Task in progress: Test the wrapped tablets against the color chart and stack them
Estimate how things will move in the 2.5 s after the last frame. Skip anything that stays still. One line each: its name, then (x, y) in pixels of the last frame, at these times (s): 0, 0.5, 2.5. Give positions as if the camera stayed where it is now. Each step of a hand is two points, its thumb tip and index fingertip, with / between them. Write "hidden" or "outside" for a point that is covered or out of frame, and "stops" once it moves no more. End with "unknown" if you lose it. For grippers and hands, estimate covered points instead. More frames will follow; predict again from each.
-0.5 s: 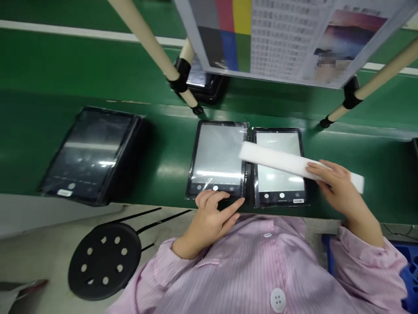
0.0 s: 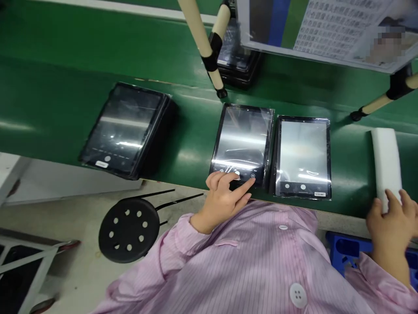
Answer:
white foam strip: (388, 174) (395, 195) (395, 195)
black plastic-wrapped tablet: (242, 146) (242, 146) (311, 133)
left hand: (246, 190)/(253, 181) (234, 180)/(234, 159) (286, 151)/(282, 135)
right hand: (370, 200)/(388, 182) (327, 200)/(315, 192) (365, 161)/(346, 140)

